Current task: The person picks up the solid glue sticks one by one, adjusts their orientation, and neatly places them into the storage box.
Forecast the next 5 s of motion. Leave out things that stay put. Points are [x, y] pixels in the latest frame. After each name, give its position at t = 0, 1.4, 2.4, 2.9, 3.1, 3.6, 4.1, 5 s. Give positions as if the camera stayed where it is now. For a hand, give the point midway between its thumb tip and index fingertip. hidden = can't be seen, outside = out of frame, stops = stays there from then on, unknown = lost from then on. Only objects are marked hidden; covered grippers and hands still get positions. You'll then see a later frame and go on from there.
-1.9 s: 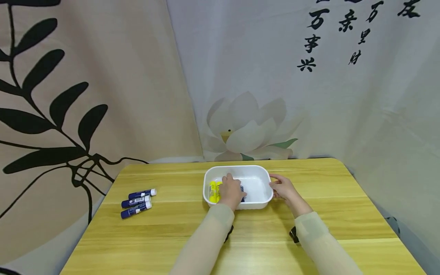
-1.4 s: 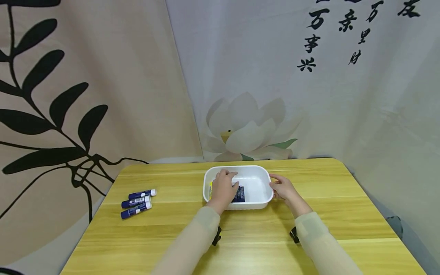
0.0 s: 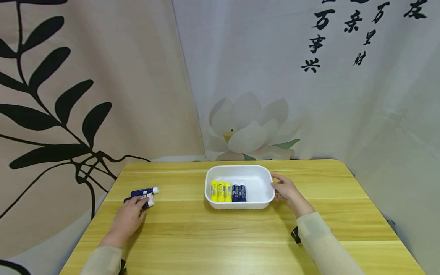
blue glue stick with white end: [140, 208] [172, 192] [227, 177] [247, 186] [251, 188] [251, 192] stops
left hand: [144, 204] [171, 185] [224, 170] [245, 178] [249, 181] [246, 190] [245, 180] [164, 189]

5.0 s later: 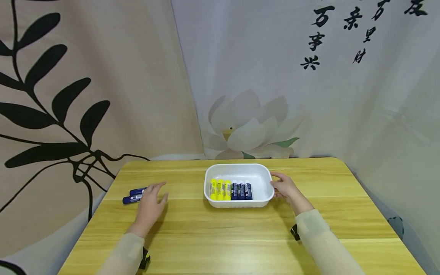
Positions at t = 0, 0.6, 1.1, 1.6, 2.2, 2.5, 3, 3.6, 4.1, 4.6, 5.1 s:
blue glue stick with white end: [135, 199] [138, 198] [145, 202] [155, 194] [172, 184] [187, 175] [207, 169] [234, 173] [255, 183] [256, 188] [255, 189]
left hand: [163, 188] [142, 200] [143, 199] [154, 190] [169, 178] [183, 170] [205, 163] [232, 167] [253, 177] [255, 185] [256, 188]

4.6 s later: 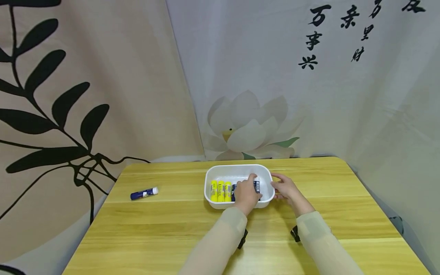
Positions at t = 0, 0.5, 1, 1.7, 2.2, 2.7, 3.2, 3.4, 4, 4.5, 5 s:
blue glue stick with white end: [144, 193] [144, 193] [144, 193] [144, 193] [144, 193] [146, 193] [146, 194] [148, 194] [156, 184] [174, 181] [188, 173]
left hand: [255, 186] [256, 188] [252, 180] [195, 177] [157, 186] [147, 189] [144, 191] [144, 190] [153, 179] [169, 175] [184, 167]

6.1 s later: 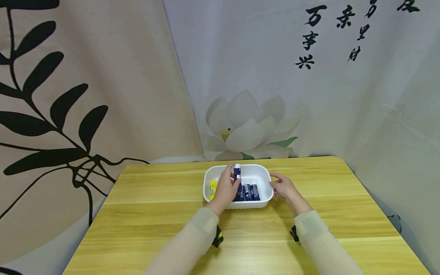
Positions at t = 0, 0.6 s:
blue glue stick with white end: [238, 177] [257, 187]
left hand: [234, 170] [253, 177]

